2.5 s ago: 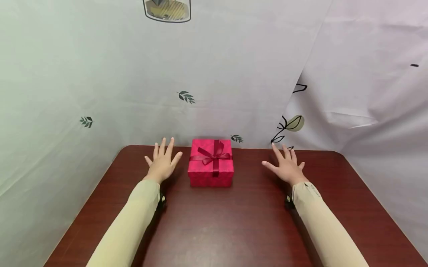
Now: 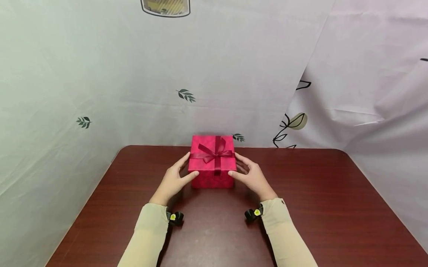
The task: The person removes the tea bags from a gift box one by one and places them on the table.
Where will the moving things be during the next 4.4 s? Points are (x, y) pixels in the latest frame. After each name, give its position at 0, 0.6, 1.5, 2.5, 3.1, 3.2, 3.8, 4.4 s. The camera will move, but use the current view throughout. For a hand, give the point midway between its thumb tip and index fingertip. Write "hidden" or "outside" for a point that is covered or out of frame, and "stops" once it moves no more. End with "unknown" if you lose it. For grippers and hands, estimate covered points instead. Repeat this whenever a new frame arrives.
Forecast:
red gift box lid with bow: (213, 154) (210, 148) (179, 150) (160, 164) (164, 168) (164, 168) (164, 169) (160, 168)
left hand: (191, 163) (185, 157) (144, 147) (128, 164) (133, 169) (134, 168) (136, 170) (141, 160)
right hand: (229, 163) (228, 158) (195, 164) (171, 174) (176, 176) (176, 176) (174, 178) (177, 183)

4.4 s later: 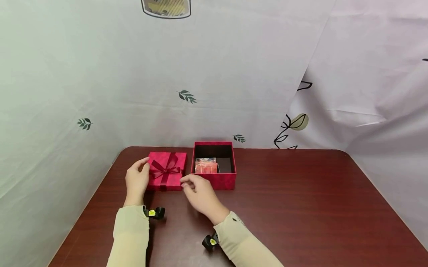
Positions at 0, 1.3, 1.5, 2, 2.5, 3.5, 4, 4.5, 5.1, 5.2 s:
coral red and dark tea bag: (207, 168) (207, 168) (207, 168) (204, 168) (205, 167) (208, 163) (218, 158) (218, 169) (212, 190) (211, 194)
left hand: (141, 161) (194, 167) (194, 167) unknown
right hand: (178, 184) (211, 154) (210, 159) (210, 163) (208, 166) (208, 153) (223, 147) (225, 157) (216, 178) (215, 181)

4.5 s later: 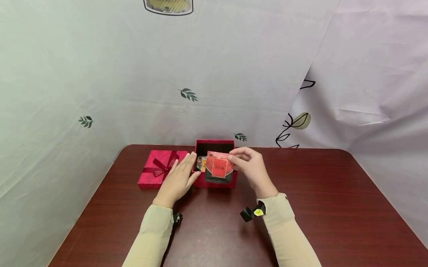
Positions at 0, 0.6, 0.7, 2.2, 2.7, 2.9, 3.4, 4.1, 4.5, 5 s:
coral red and dark tea bag: (219, 168) (213, 189) (213, 193) (204, 213) stops
right hand: (227, 156) (218, 176) (216, 180) (211, 195) (214, 183) (218, 172) (216, 155) (210, 159) (210, 158) (211, 154)

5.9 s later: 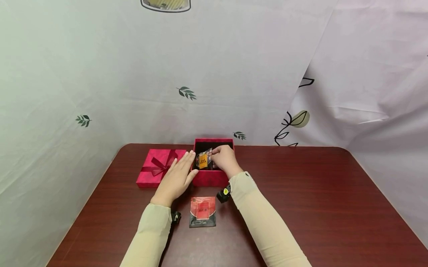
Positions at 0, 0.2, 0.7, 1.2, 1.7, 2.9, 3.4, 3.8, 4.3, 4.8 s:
tea bag with orange-yellow label: (204, 160) (205, 158) (210, 156) (219, 161) (222, 183) (230, 208) stops
right hand: (207, 155) (207, 154) (214, 150) (227, 156) (231, 181) (237, 204) (236, 204) (237, 191) (228, 165) (217, 153)

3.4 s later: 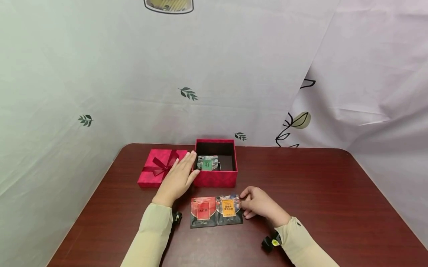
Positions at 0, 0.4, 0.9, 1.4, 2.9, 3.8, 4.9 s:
tea bag with green label: (208, 163) (208, 163) (208, 163) (208, 163) (207, 163) (206, 159) (216, 155)
right hand: (237, 205) (238, 192) (229, 165) (218, 153) (211, 160) (210, 156) (225, 156)

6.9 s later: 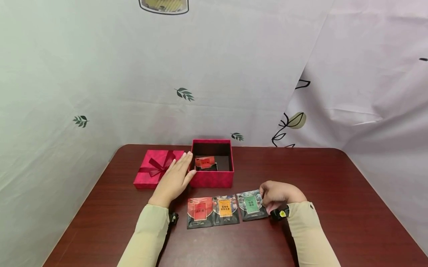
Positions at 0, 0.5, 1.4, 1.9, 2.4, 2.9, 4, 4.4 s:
right hand: (261, 204) (259, 193) (226, 158) (210, 149) (207, 158) (208, 159) (208, 160) (206, 162)

